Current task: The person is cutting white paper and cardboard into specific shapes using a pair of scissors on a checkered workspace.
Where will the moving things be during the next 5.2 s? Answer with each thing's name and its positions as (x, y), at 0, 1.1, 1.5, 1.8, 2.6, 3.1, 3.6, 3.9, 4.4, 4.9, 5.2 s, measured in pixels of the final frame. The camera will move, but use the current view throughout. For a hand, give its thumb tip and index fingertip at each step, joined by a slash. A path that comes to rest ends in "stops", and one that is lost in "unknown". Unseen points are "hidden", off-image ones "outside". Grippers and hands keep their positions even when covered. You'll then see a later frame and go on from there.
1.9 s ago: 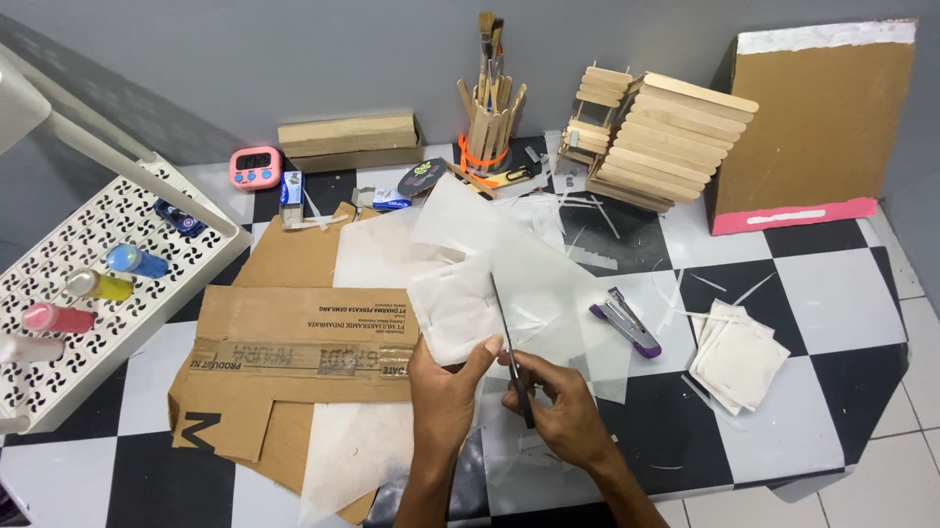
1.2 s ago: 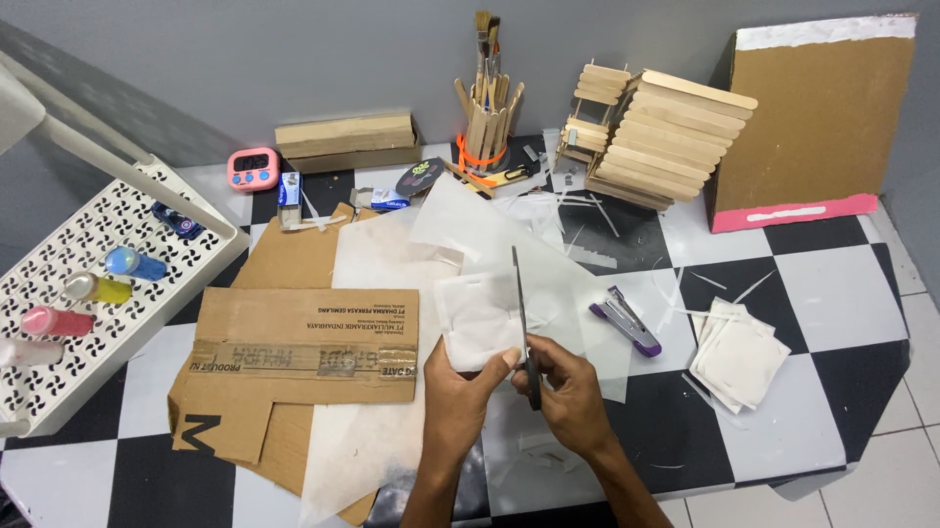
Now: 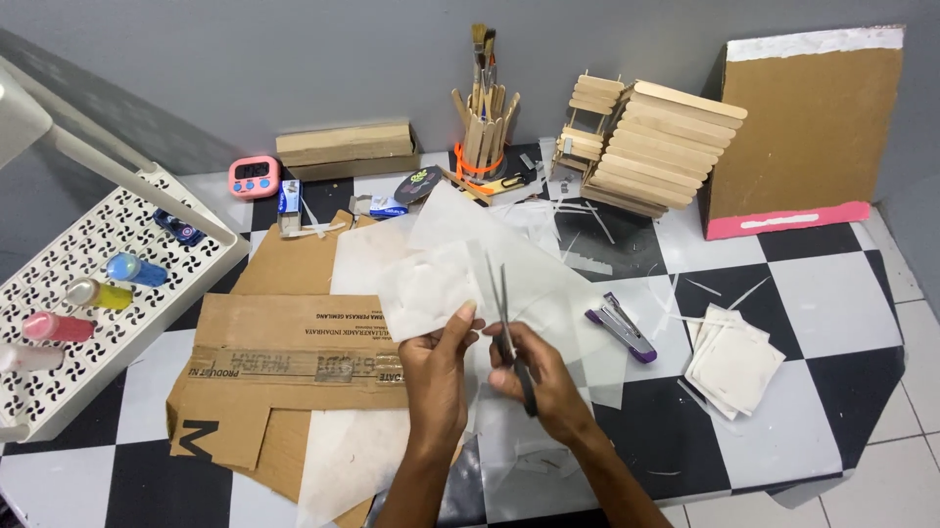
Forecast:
black-handled scissors: (507, 334) (501, 350) (507, 344) (509, 323) (575, 274) (564, 279) (505, 336) (504, 339) (503, 336) (511, 332) (514, 329)
small white paper square: (429, 293) (437, 299) (446, 297) (454, 288) (490, 287) (489, 269) (444, 267) (443, 265) (451, 271) (463, 273) (466, 276)
left hand: (471, 308)/(469, 311) (483, 309)/(479, 310) (493, 311)/(491, 317) (509, 308)/(503, 312) (480, 317)/(481, 325) (511, 300)/(505, 321) (480, 290)/(478, 305) (481, 291)/(478, 306) (492, 295)/(487, 319) (502, 307)/(496, 319) (501, 311)/(496, 318)
right hand: (490, 377)/(482, 338) (479, 385)/(483, 342) (480, 374)/(486, 357) (481, 351)/(485, 329) (521, 303)/(534, 276) (512, 310)/(528, 284) (479, 372)/(484, 334) (480, 368)/(483, 334) (481, 364)/(483, 339) (487, 360)/(490, 341) (482, 355)/(487, 340)

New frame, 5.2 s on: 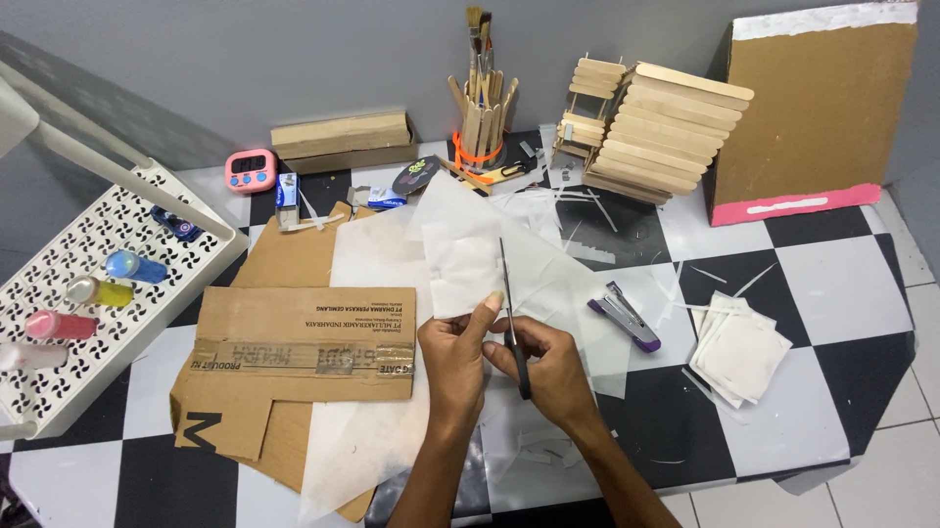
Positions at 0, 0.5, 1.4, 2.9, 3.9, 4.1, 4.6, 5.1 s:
black-handled scissors: (513, 321) (520, 313) (533, 298) (504, 339) (509, 326) (512, 321) (545, 280) (518, 294)
small white paper square: (464, 268) (478, 276) (479, 272) (437, 286) (451, 288) (459, 290) (440, 289) (435, 290)
left hand: (499, 303)/(495, 310) (507, 317)/(505, 318) (489, 310)/(484, 321) (489, 305)/(476, 308) (502, 306)/(490, 311) (512, 305)/(501, 312) (468, 305)/(470, 317) (455, 301)/(455, 304)
right hand: (480, 348)/(486, 332) (494, 338)/(498, 327) (503, 319)/(506, 317) (474, 369)/(481, 334) (480, 356)/(489, 348) (477, 350)/(486, 341) (533, 323)/(555, 284) (562, 307)/(579, 281)

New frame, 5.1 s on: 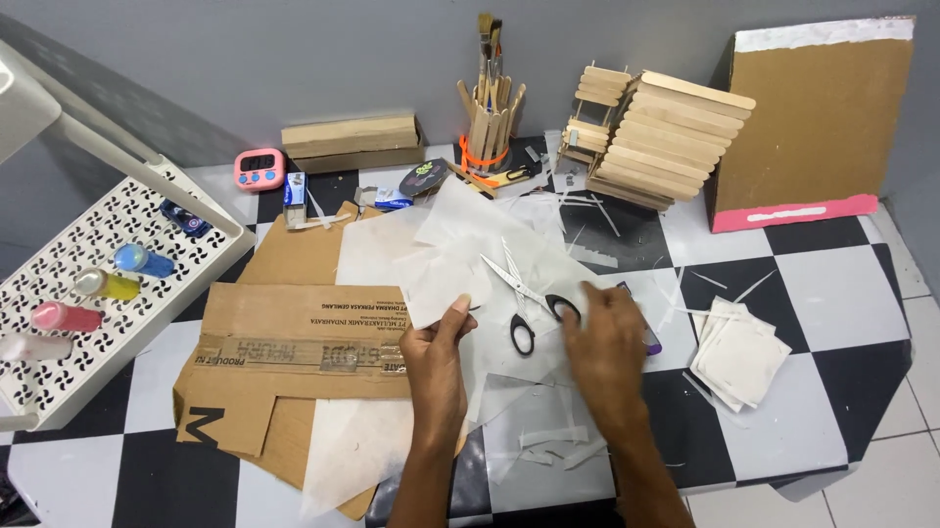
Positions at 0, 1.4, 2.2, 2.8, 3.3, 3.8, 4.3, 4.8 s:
small white paper square: (444, 287) (472, 288) (495, 295) (495, 288) (473, 284) (476, 285) (490, 287) (492, 287)
purple stapler: (639, 318) (550, 341) (555, 340) (563, 339) (528, 354) (532, 354) stops
left hand: (463, 299)/(462, 302) (490, 308)/(481, 315) (514, 317)/(484, 357) (488, 308)/(460, 345) (479, 315)/(457, 333) (487, 314)/(467, 338) (502, 315)/(497, 338) (506, 316)/(504, 338)
right hand: (567, 308)/(584, 283) (545, 321)/(520, 310) (538, 327)/(534, 337) (553, 323)/(543, 310) (526, 344)/(502, 326) (528, 341)/(508, 318) (523, 338)/(510, 341) (527, 335)/(509, 335)

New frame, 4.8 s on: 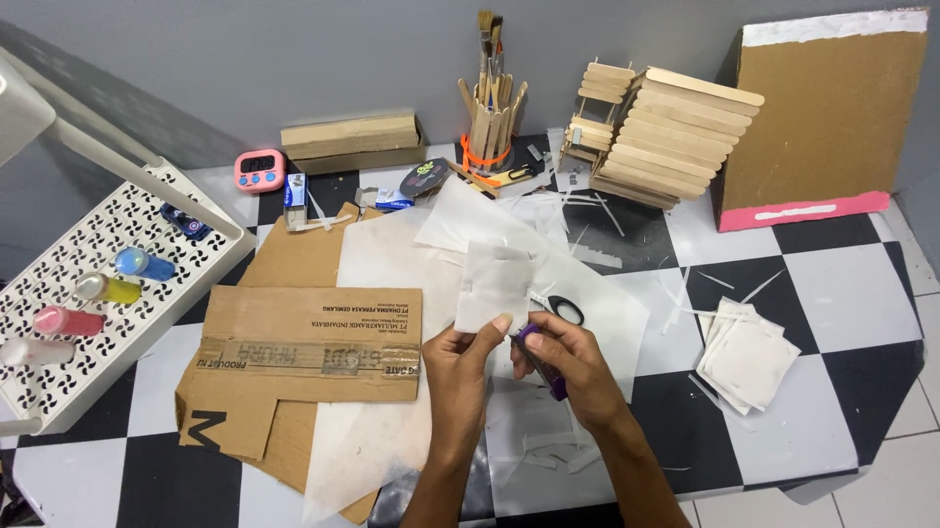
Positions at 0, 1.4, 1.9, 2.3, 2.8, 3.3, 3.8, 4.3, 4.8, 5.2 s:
small white paper square: (493, 289) (468, 293) (484, 299) (492, 300) (502, 300) (500, 283) (501, 285) stops
purple stapler: (539, 358) (552, 345) (543, 353) (546, 352) (554, 351) (556, 343) (541, 356) stops
left hand: (508, 318)/(506, 341) (486, 314)/(475, 319) (504, 315)/(495, 354) (504, 313)/(501, 339) (494, 309)/(477, 342) (490, 314)/(482, 317) (504, 321)/(491, 312) (504, 321)/(486, 336) (499, 313)/(485, 335) (490, 311)/(480, 310)
right hand: (529, 337)/(511, 337) (556, 323)/(527, 313) (535, 332)/(517, 317) (531, 331)/(524, 335) (538, 332)/(533, 333) (556, 331)/(535, 316) (536, 335)/(519, 319) (526, 337)/(517, 342) stops

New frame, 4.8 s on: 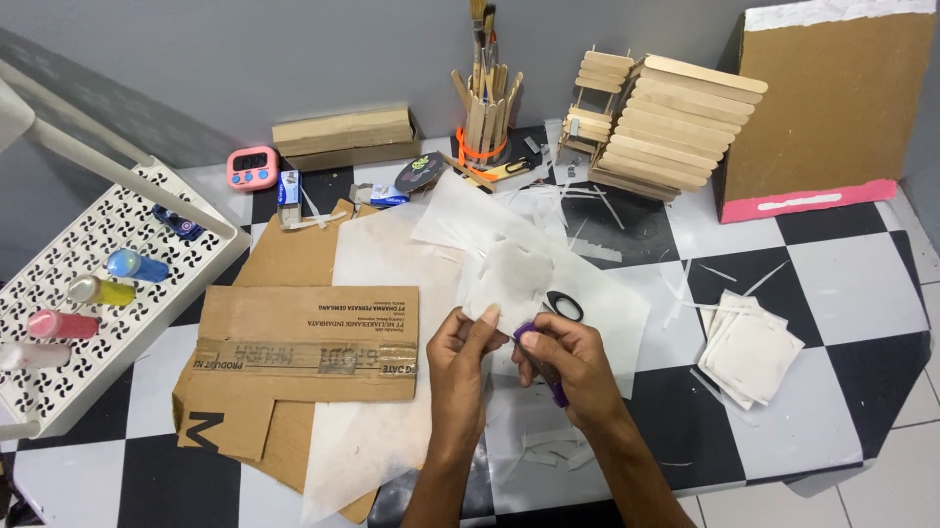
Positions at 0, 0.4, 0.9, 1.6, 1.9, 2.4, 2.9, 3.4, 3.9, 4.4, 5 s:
black-handled scissors: (558, 304) (558, 304) (558, 304) (558, 304) (558, 304) (558, 304) (558, 304) (558, 304) (558, 304) (517, 300) (535, 299)
small white paper square: (508, 287) (503, 282) (510, 280) (748, 300) (777, 329) (765, 337) (761, 345) stops
purple stapler: (539, 359) (536, 354) (550, 313) (578, 327) (578, 327) (578, 327) (578, 327) (541, 321) (583, 300) (589, 308) (589, 308)
printed L-shaped cardboard piece: (297, 355) (297, 355) (297, 355) (297, 355) (297, 355) (297, 355) (297, 355) (297, 355) (305, 355) (311, 349) (330, 343)
left hand: (495, 312)/(481, 334) (485, 309)/(476, 308) (497, 298)/(486, 291) (726, 315)/(704, 286) (751, 345)/(727, 324) (732, 357)/(711, 313) (610, 310)/(593, 283) (305, 368)/(302, 350) (239, 410)/(187, 408) (255, 404)/(181, 409) (237, 424)/(224, 417)
right hand: (523, 335)/(518, 350) (519, 335)/(514, 344) (524, 323)/(550, 292) (757, 332)/(762, 313) (789, 360)/(790, 338) (792, 359)/(820, 350) (661, 308)/(674, 283) (548, 340)/(550, 303) (589, 317)/(601, 294) (530, 339)/(550, 305) (559, 333)/(549, 300)

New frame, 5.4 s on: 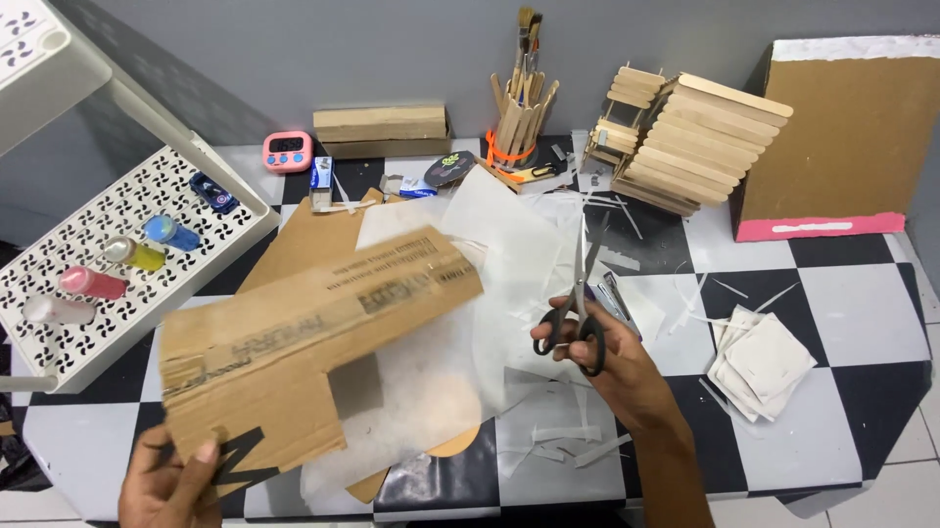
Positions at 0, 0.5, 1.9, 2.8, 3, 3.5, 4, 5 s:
black-handled scissors: (579, 290) (515, 323) (529, 376) (510, 373) (511, 374) (513, 377) (520, 372) (520, 355)
printed L-shaped cardboard piece: (311, 348) (385, 263) (399, 225) (422, 232) (424, 232) (421, 232) (435, 223) (445, 242)
left hand: (212, 448)/(188, 430) (397, 379)/(345, 325) (471, 311)/(418, 279) (492, 314)/(457, 289) (493, 316)/(465, 291) (495, 316)/(457, 291) (505, 320)/(487, 300) (507, 327)/(499, 331)
right hand: (571, 348)/(553, 302) (485, 388)/(489, 338) (505, 410)/(499, 379) (487, 402)/(489, 378) (491, 403)/(490, 383) (495, 401)/(497, 392) (495, 390)/(497, 380) (495, 374)/(506, 385)

